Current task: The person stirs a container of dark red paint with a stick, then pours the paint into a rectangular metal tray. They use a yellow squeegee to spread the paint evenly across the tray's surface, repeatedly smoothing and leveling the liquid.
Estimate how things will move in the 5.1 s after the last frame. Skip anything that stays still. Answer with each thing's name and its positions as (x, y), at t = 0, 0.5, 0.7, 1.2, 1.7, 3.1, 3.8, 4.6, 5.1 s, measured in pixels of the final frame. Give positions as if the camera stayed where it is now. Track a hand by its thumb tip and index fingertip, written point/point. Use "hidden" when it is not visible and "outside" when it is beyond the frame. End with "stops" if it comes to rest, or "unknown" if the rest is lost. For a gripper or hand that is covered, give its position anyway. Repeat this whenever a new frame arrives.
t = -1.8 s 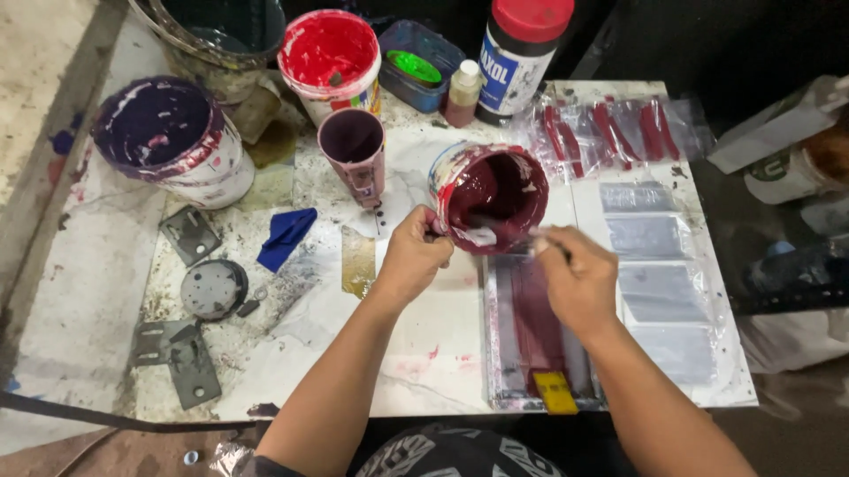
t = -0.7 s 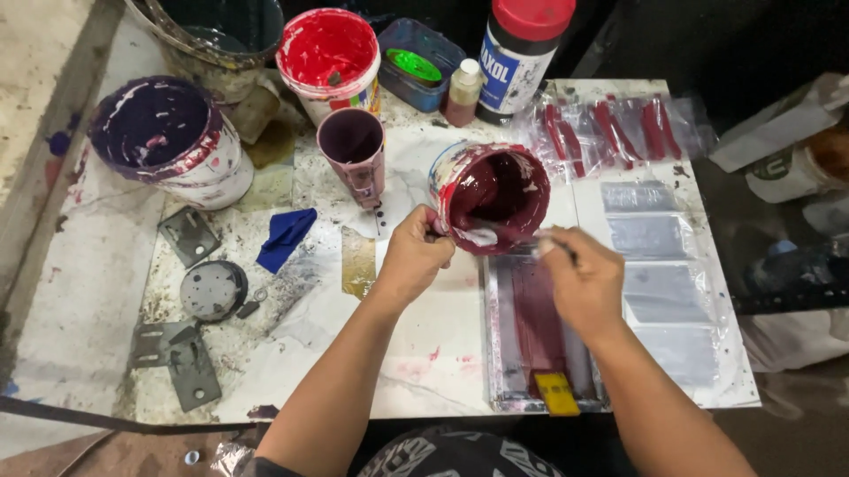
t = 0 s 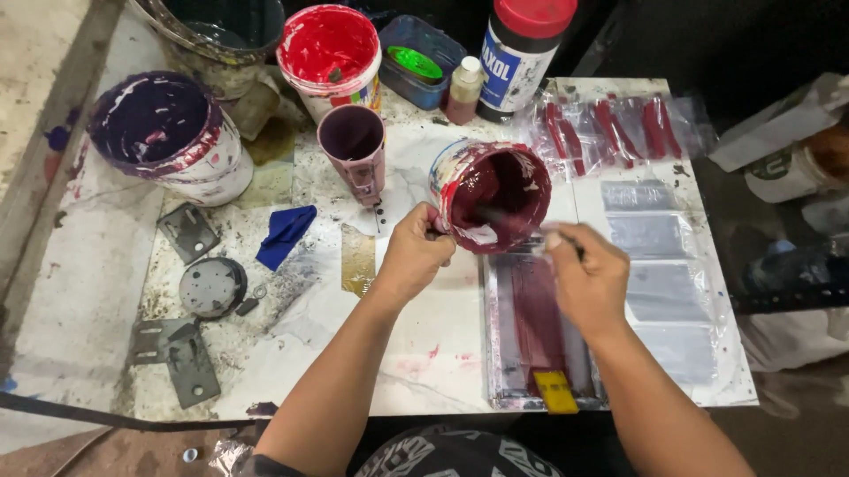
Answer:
stirring stick: (531, 227) (543, 216) (541, 211) (525, 209) (525, 234) (539, 218) (540, 212) (532, 230) (536, 218)
right hand: (548, 239)/(538, 237) (557, 231)/(552, 226) (556, 227)/(550, 219) (534, 228)/(530, 211) (538, 243)/(530, 241) (559, 228)/(550, 224) (558, 228)/(553, 224) (558, 240)/(546, 236) (559, 230)/(552, 225)

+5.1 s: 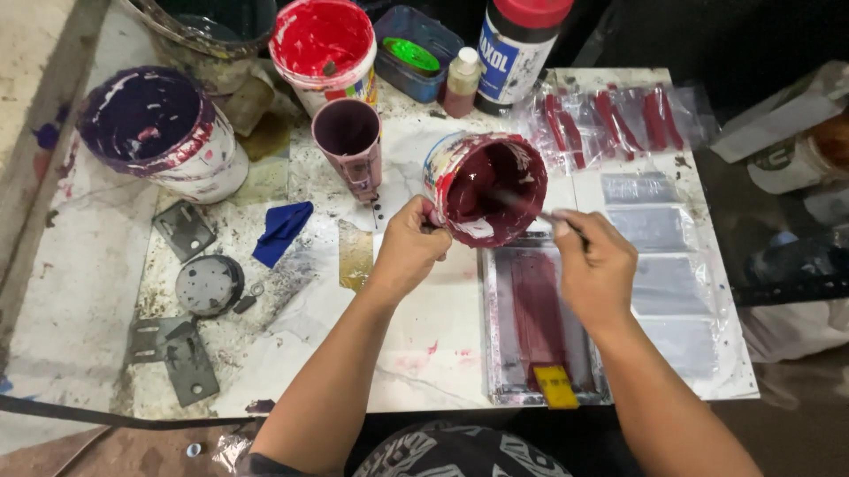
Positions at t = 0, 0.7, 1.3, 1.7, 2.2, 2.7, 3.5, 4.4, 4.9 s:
stirring stick: (535, 212) (532, 215) (529, 211) (522, 221) (536, 210) (531, 217) (535, 203) (523, 227) (504, 207)
right hand: (559, 224)/(552, 219) (553, 222)/(544, 222) (555, 221)/(544, 219) (547, 230)/(535, 228) (557, 222)/(549, 217) (546, 227)/(538, 224) (557, 215)/(549, 210) (540, 232)/(532, 230) (523, 226)/(516, 214)

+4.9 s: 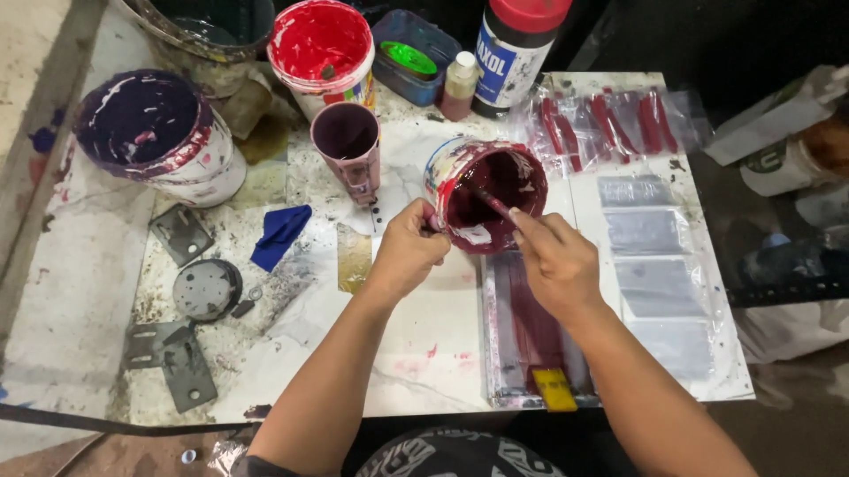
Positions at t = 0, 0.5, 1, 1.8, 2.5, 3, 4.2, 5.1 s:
tub of dark red paint: (487, 195) (482, 191) (483, 192) (476, 178) (463, 164) stops
stirring stick: (503, 209) (536, 204) (537, 209) (525, 196) (523, 180) (532, 177) (537, 188) (554, 180)
left hand: (441, 241)/(439, 229) (439, 239)/(438, 227) (440, 240)/(438, 229) (434, 221)/(428, 210) (418, 221)/(407, 210) (493, 352)/(495, 314) (498, 368)/(493, 323) (512, 371)/(495, 321)
right hand: (521, 228)/(514, 217) (554, 222)/(544, 214) (556, 222)/(547, 220) (563, 222)/(555, 220) (563, 201)/(554, 196) (588, 196)/(576, 188) (597, 212)/(586, 205) (623, 217)/(614, 213)

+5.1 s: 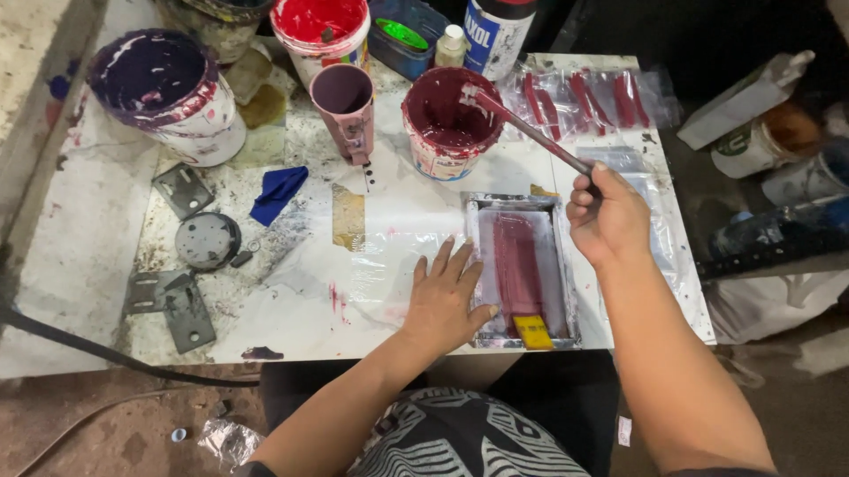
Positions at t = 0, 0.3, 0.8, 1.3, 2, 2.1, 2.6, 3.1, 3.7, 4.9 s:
stirring stick: (533, 134) (575, 200) (568, 251) (565, 259) (570, 257) (571, 255) (585, 249) (578, 149) (475, 134) (485, 135)
left hand: (495, 310)/(479, 267) (490, 306)/(474, 262) (496, 310)/(479, 268) (498, 312)/(480, 270) (499, 314)/(481, 272) (499, 313)/(480, 272) (498, 313)/(479, 271) (489, 301)/(473, 260) (473, 307)/(457, 264) (495, 315)/(481, 268)
right hand: (594, 166)/(587, 163) (638, 230)/(636, 233) (628, 274)/(619, 269) (622, 277)/(613, 273) (626, 276)/(615, 272) (629, 277)/(618, 271) (637, 277)/(628, 272) (639, 187)/(635, 182) (479, 146)/(482, 131) (534, 339)/(533, 325)

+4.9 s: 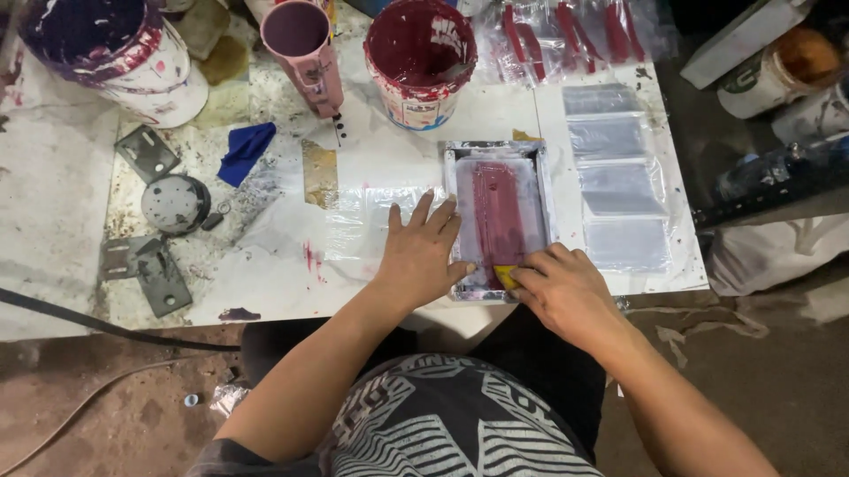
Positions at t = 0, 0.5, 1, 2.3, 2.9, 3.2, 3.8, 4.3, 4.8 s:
yellow squeegee: (507, 276) (505, 268) (503, 271) (502, 275) (490, 177) (499, 251) (505, 200) (495, 215) (498, 184)
left hand: (471, 268)/(457, 220) (472, 284)/(459, 222) (490, 296)/(461, 223) stops
right hand: (514, 291)/(513, 277) (515, 274)/(518, 269) (514, 275)/(520, 275) (510, 278)/(516, 283) (500, 181)/(505, 181) (512, 260)/(515, 261) (511, 207)/(514, 200) (504, 225)/(504, 222) (508, 187)/(509, 184)

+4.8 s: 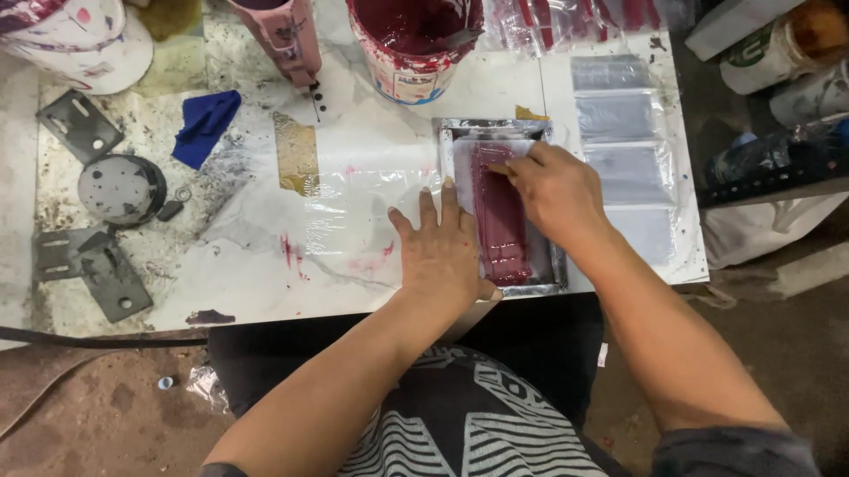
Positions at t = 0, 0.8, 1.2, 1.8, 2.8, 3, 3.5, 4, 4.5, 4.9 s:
yellow squeegee: (500, 168) (511, 213) (496, 174) (504, 265) (503, 265) (503, 201) (497, 213) (507, 270) stops
right hand: (512, 173)/(513, 169) (525, 213)/(524, 207) (502, 183)/(499, 178) (522, 278)/(510, 269) (518, 274)/(508, 268) (516, 205)/(514, 195) (510, 223)/(503, 216) (512, 294)/(511, 279) (515, 294)/(510, 281) (513, 301)/(512, 282)

